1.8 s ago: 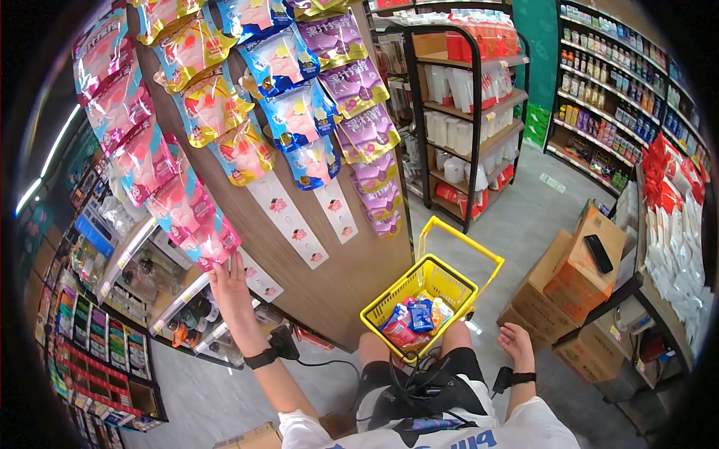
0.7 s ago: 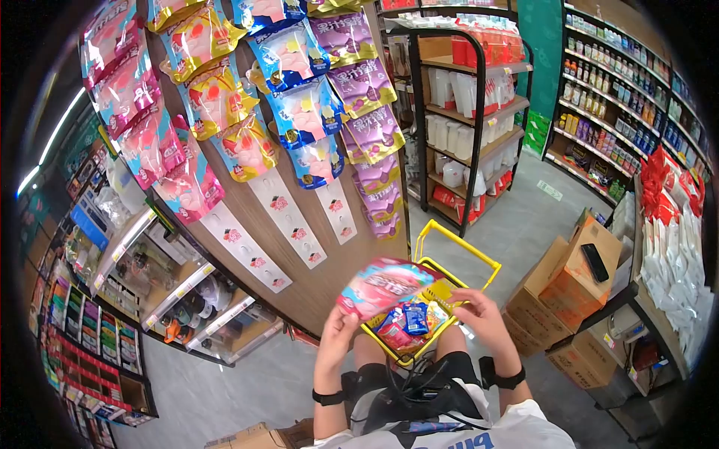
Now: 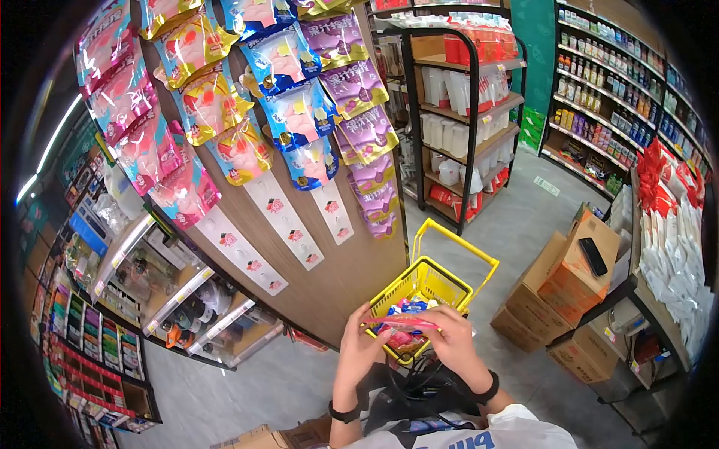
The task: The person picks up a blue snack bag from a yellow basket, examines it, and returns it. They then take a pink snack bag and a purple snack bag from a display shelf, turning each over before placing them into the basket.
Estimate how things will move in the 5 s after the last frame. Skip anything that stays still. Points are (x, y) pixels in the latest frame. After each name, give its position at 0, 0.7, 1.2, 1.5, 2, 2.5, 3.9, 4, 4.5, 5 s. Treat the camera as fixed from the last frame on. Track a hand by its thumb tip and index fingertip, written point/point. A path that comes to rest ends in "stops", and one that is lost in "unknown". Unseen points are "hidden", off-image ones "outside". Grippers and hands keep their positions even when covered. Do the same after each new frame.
pink and blue snack bag: (402, 328) (402, 340) (402, 343) (403, 344) (408, 335) (411, 336) (421, 321) (416, 323) (412, 309) (408, 311)
left hand: (387, 327)/(373, 310) (390, 337)/(390, 330) (390, 337)/(389, 332) (392, 339)/(391, 333) (386, 328)/(390, 323) (389, 328)/(392, 325) (405, 343)/(404, 331) (400, 339)/(399, 327) (397, 340)/(394, 331) (410, 344)/(397, 317)
right hand: (424, 327)/(422, 317) (408, 342)/(408, 331) (407, 346)/(407, 333) (410, 342)/(408, 334) (424, 324)/(422, 323) (427, 322)/(425, 320) (459, 307)/(453, 297) (453, 310)/(443, 301) (426, 340)/(426, 309) (418, 341)/(423, 309)

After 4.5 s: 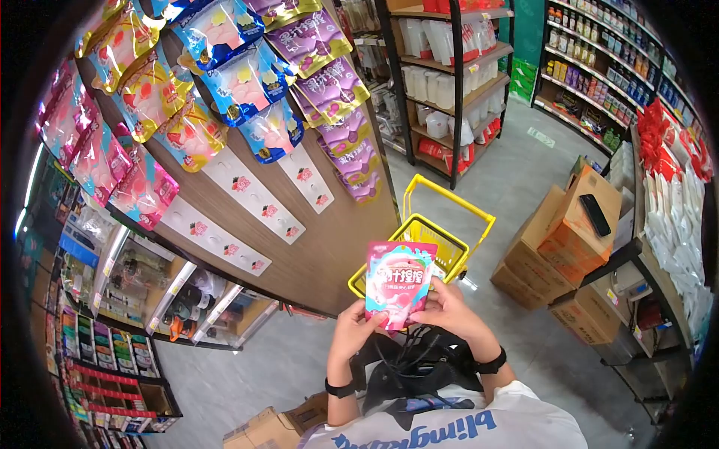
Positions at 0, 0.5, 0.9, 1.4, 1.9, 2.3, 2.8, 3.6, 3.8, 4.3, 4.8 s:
pink and blue snack bag: (399, 282) (393, 286) (392, 283) (396, 286) (399, 298) (402, 310) (407, 310) (398, 321) stops
left hand: (385, 316)/(382, 306) (399, 321)/(382, 292) (401, 321)/(384, 293) (402, 328)/(386, 296) (397, 323)/(395, 316) (396, 319)/(394, 312) (400, 320)/(396, 314) (387, 319)/(387, 310) stops
right hand: (415, 317)/(414, 281) (406, 320)/(410, 281) (406, 324)/(410, 286) (407, 328)/(416, 288) (410, 325)/(409, 304) (407, 325)/(408, 307) (420, 312)/(419, 304) (408, 322)/(410, 311) stops

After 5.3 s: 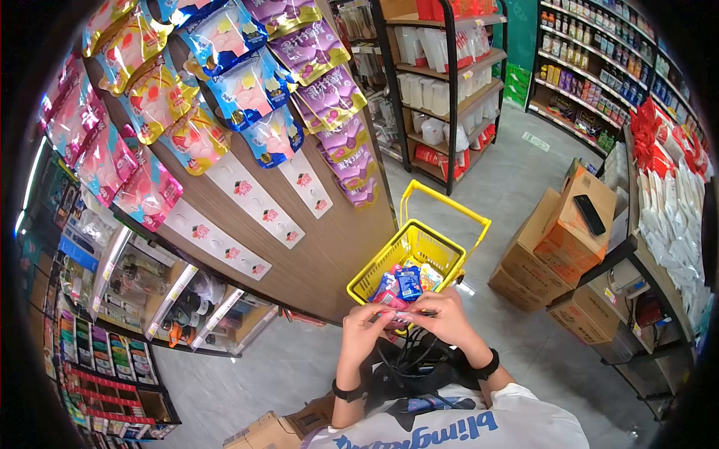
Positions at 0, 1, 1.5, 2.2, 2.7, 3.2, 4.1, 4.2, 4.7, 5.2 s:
pink and blue snack bag: (399, 319) (394, 315) (395, 314) (391, 315) (391, 311) (415, 294) (420, 266) stops
left hand: (390, 315)/(389, 309) (382, 312)/(380, 306) (381, 309)/(380, 304) (374, 308)/(374, 304) (374, 308)/(374, 303) (339, 298)/(341, 294) (323, 301)/(325, 299) (325, 300)/(328, 298) (341, 277)/(345, 275) (359, 215)/(351, 210)
right hand: (409, 318)/(411, 311) (409, 311)/(411, 303) (410, 308)/(413, 302) (420, 305)/(421, 302) (416, 307)/(417, 301) (423, 289)/(426, 287) (436, 280)/(436, 281) (450, 275)/(449, 276) (493, 349)/(495, 346) (477, 352)/(479, 351)

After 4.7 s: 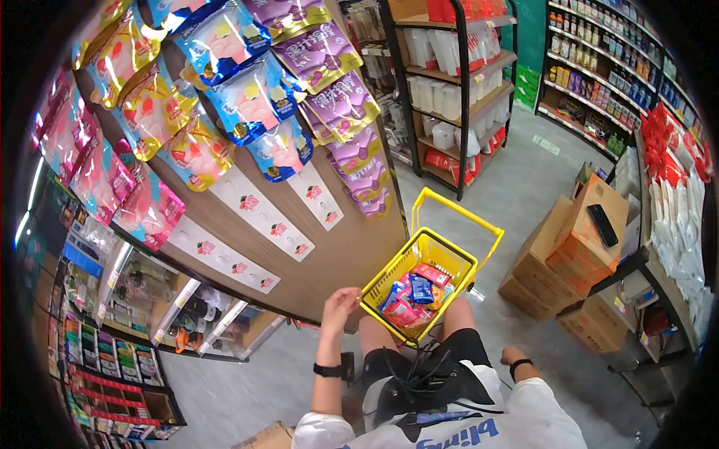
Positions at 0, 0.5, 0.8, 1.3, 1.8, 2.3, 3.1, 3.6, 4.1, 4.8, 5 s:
purple grape snack bag: (374, 204) (374, 204) (375, 204) (372, 212) (356, 210) (379, 297) (404, 330) (396, 339) (402, 337) (394, 295) (397, 295)
left hand: (353, 293)/(357, 290) (371, 226)/(363, 221) (362, 209)/(360, 209) (354, 213)/(355, 215) (345, 214)/(348, 216) (360, 306)/(362, 308) (377, 325)/(375, 320) (376, 328)/(374, 324) (382, 333)/(379, 327) (402, 333)/(394, 320) (404, 334)/(396, 321)
right hand: (503, 361)/(505, 357) (487, 363)/(488, 362) (491, 381)/(493, 380) (489, 372)/(488, 373) (490, 369)/(490, 367) (502, 289)/(501, 283) (416, 321)/(416, 312) (404, 334)/(407, 321) (406, 353)/(398, 326) (413, 340)/(409, 317) (415, 342)/(411, 320)

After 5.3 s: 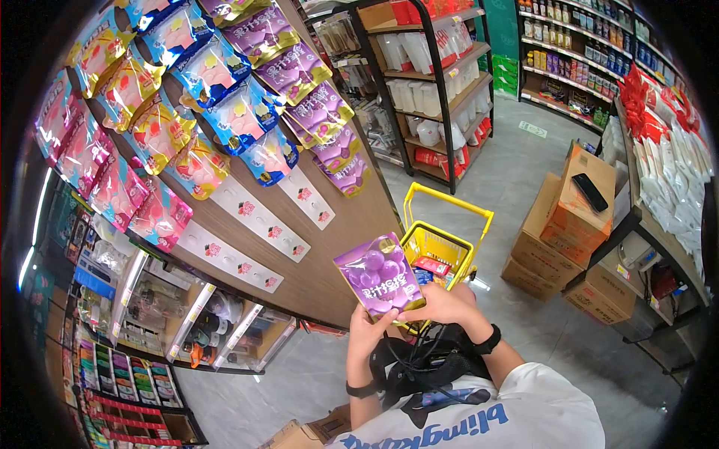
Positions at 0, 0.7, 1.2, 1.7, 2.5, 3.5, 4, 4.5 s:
purple grape snack bag: (380, 276) (380, 275) (383, 291) (391, 268) (384, 284) (412, 299) stops
left hand: (394, 310)/(386, 298) (392, 307)/(385, 297) (385, 307)/(377, 295) (396, 310)/(386, 291) (373, 295)/(377, 293) (392, 305)/(394, 306) (375, 266)/(376, 264) (355, 211)/(352, 209)
right hand: (402, 319)/(399, 299) (403, 317)/(399, 298) (403, 318)/(401, 301) (407, 298)/(404, 288) (428, 280)/(428, 277) (430, 284)/(431, 282) stops

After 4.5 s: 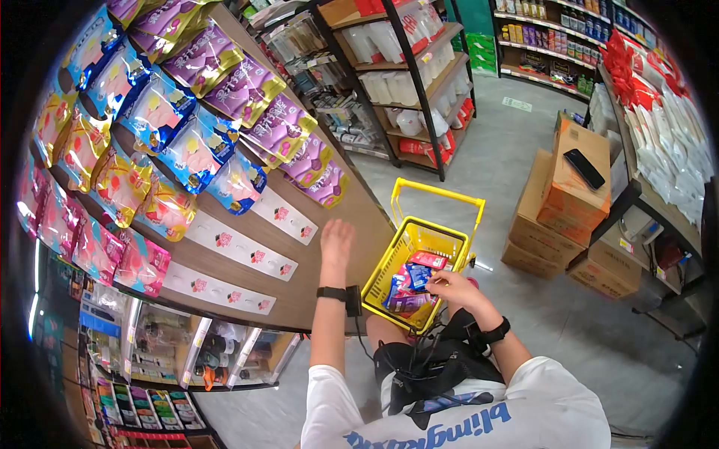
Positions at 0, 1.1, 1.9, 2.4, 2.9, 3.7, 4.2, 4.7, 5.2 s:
purple grape snack bag: (326, 186) (323, 189) (321, 208) (414, 281) (392, 311) (383, 319) (379, 295) (376, 288) (383, 286)
left hand: (336, 223)/(334, 219) (323, 210)/(326, 207) (324, 238)/(325, 233) (382, 307)/(387, 304) (376, 309)/(376, 307) (366, 319)/(363, 312) (379, 314)/(379, 311) (388, 321)/(383, 310) (392, 323)/(383, 309)
right hand: (428, 287)/(429, 283) (429, 287)/(431, 285) (429, 290)/(432, 287) (419, 279)/(419, 265) (394, 307)/(391, 288) (396, 328)/(389, 307) (397, 327)/(389, 312) stops

